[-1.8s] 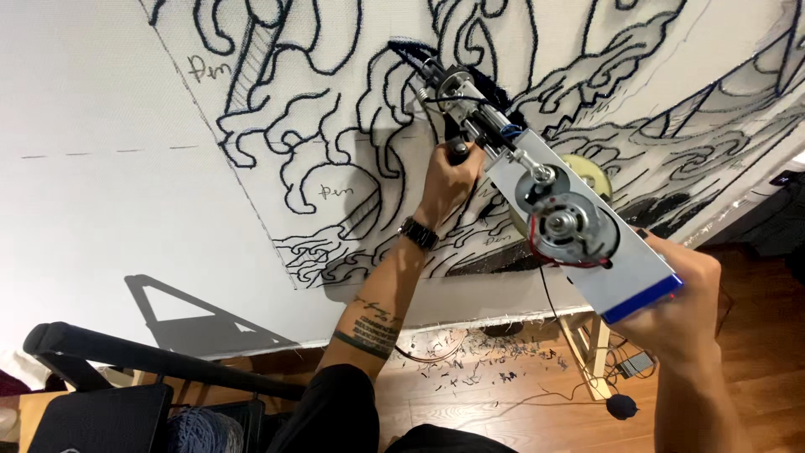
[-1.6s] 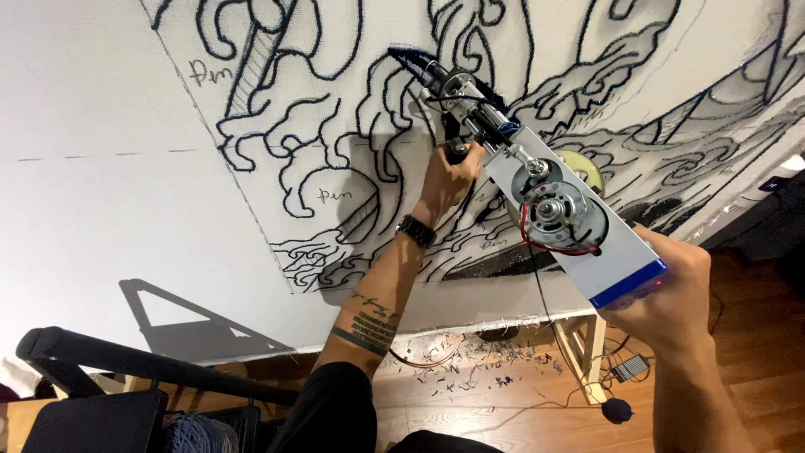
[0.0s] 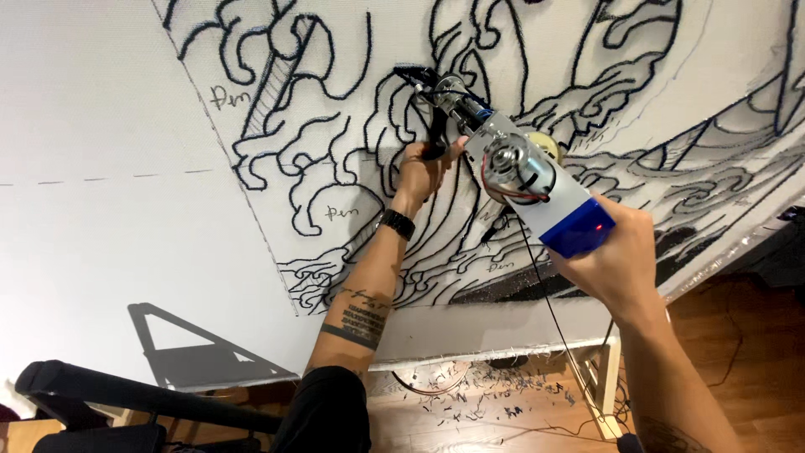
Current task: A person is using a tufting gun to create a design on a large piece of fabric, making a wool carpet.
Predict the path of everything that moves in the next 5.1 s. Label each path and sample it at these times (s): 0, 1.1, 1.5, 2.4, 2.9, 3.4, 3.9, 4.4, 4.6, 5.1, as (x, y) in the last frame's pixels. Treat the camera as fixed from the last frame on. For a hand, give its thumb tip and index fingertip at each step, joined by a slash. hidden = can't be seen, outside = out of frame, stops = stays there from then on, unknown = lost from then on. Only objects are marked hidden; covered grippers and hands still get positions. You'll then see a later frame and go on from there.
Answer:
white and blue tufting gun: (513, 164) (509, 160) (501, 154) (616, 210) (618, 196) (612, 202) (652, 246) (690, 261) (676, 255) (625, 232)
left hand: (460, 149)/(433, 159) (429, 144)/(431, 162) (421, 139)/(422, 158) (520, 193)/(534, 185) (510, 189)/(535, 173) (518, 175)/(510, 195) (560, 227)/(570, 241) (570, 252)/(566, 265) (557, 250)/(552, 262) (512, 204)/(507, 197)
right hand: (553, 239)/(576, 242) (551, 241)/(551, 196) (545, 237)/(552, 208) (639, 289)/(669, 245) (639, 284)/(642, 268) (637, 288)/(644, 273) (675, 339)/(694, 300) (711, 354)/(708, 317) (701, 344)/(696, 314) (647, 313)/(676, 272)

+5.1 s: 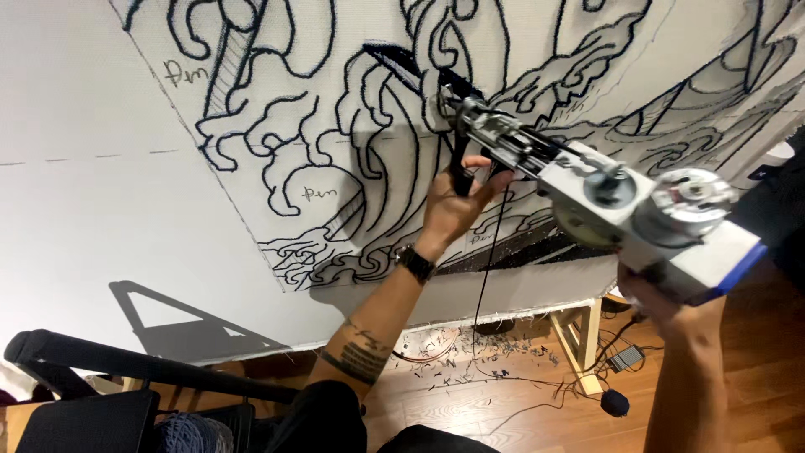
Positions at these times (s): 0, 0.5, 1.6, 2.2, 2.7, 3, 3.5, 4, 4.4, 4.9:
white and blue tufting gun: (606, 201) (538, 185) (520, 161) (504, 129) (504, 130) (492, 128) (565, 194) (627, 197) (630, 183) (637, 201)
left hand: (494, 175)/(489, 168) (477, 150)/(463, 141) (472, 149)/(454, 126) (416, 118)/(417, 125) (415, 112)/(417, 118) (405, 113)/(403, 107) (476, 159)/(472, 157) (526, 170)/(535, 166) (406, 76)/(438, 85) (415, 110)/(415, 99)
right hand: (625, 281)/(654, 240) (591, 259)/(630, 267) (581, 234)/(586, 185) (552, 207)/(562, 172) (550, 207)/(552, 155) (538, 210)/(547, 174) (644, 235)/(635, 224) (630, 282)/(636, 251) (636, 270)/(640, 228) (642, 293)/(644, 257)

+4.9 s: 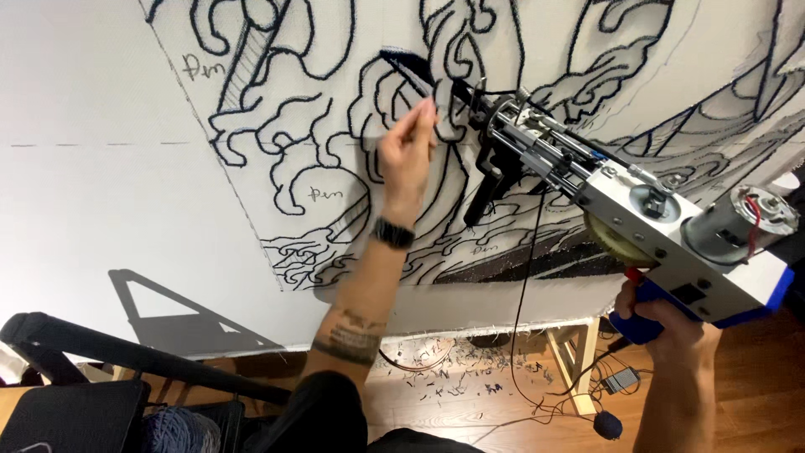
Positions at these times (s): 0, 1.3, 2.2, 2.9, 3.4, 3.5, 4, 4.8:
white and blue tufting gun: (639, 216) (727, 309) (742, 338) (672, 285) (633, 265) (629, 263) (622, 260) (604, 232)
left hand: (428, 115)/(427, 105) (615, 330)/(612, 329) (614, 306)/(600, 308) (558, 241)/(535, 269) (533, 221)/(516, 247) (532, 220)/(515, 246) (528, 220)/(512, 245) (503, 197)/(493, 216)
right hand: (640, 307)/(644, 271) (746, 401)/(737, 360) (762, 432)/(752, 384) (673, 352)/(664, 346) (620, 328)/(612, 320) (617, 325)/(612, 320) (608, 318)/(603, 302) (579, 286)/(575, 274)

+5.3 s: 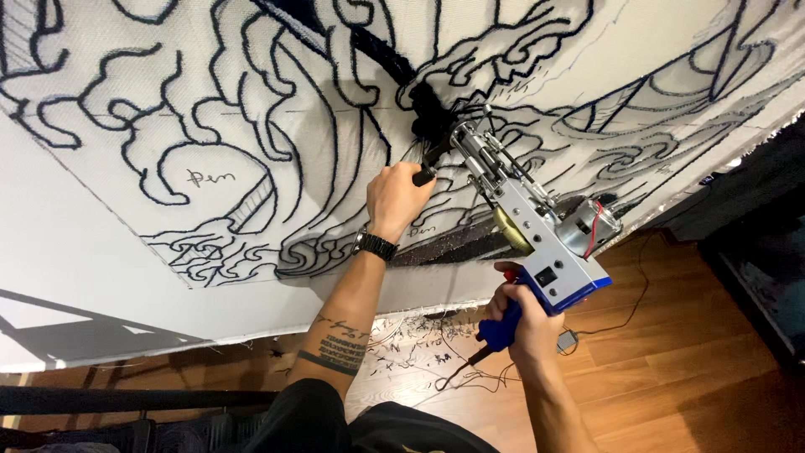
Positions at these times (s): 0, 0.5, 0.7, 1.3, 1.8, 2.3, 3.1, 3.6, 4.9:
white and blue tufting gun: (531, 224) (532, 216) (535, 214) (546, 218) (592, 250) (601, 256) (596, 270) (579, 259) (537, 214)
left hand: (435, 178)/(416, 196) (432, 170)/(416, 186) (435, 167)/(418, 184) (447, 173)/(431, 187) (520, 221)/(525, 215) (521, 196)/(517, 206) (504, 231)/(504, 242) (504, 222)/(495, 226) (475, 181)/(459, 185)
right hand: (501, 290)/(497, 272) (503, 285)/(499, 268) (507, 283)/(503, 267) (522, 282)/(521, 273) (580, 322)/(571, 323) (591, 336)/(583, 319) (592, 346)/(574, 307) (573, 336)/(565, 309) (510, 278)/(510, 268)

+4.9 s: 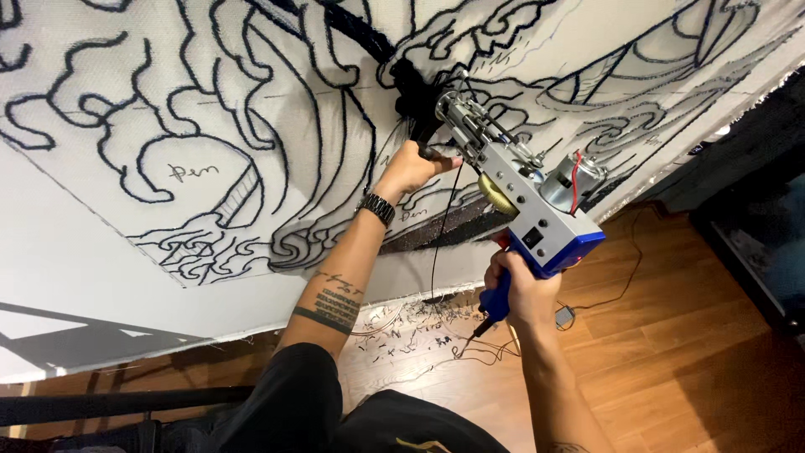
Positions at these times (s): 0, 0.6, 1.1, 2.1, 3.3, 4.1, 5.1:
white and blue tufting gun: (521, 191) (529, 185) (547, 202) (572, 247) (555, 222) (528, 193) (541, 189)
left hand: (458, 163)/(443, 168) (468, 153)/(455, 158) (485, 171)/(477, 156) (493, 206)/(496, 217) (490, 199)/(488, 192) (472, 162)/(469, 164) (486, 165)/(477, 150)
right hand: (497, 256)/(497, 246) (509, 248)/(507, 237) (525, 269)/(530, 257) (567, 319)/(559, 288) (540, 292)/(540, 275) (505, 257)/(505, 247) (521, 251)/(522, 246)

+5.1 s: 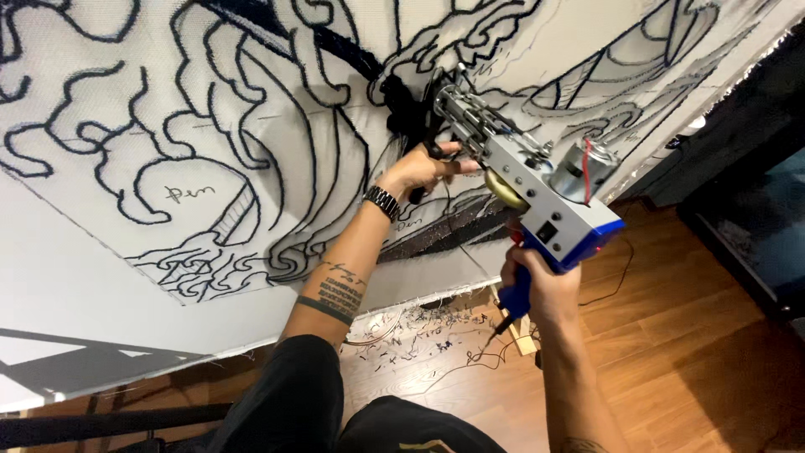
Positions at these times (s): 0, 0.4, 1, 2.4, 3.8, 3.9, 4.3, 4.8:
white and blue tufting gun: (528, 186) (561, 223) (559, 237) (519, 180) (586, 240) (585, 242) (565, 226) (557, 213)
left hand: (474, 165)/(466, 151) (487, 189)/(479, 203) (493, 207)/(490, 209) (466, 160)/(462, 159) (507, 214)/(483, 225) (506, 216)/(479, 224) (491, 212)/(487, 212) (489, 206)/(485, 206)
right hand: (512, 247)/(513, 241) (551, 288)/(547, 288) (555, 303)/(548, 286) (510, 251)/(503, 247) (587, 305)/(579, 283) (587, 307)/(577, 282) (564, 293)/(559, 290) (554, 279)/(549, 270)

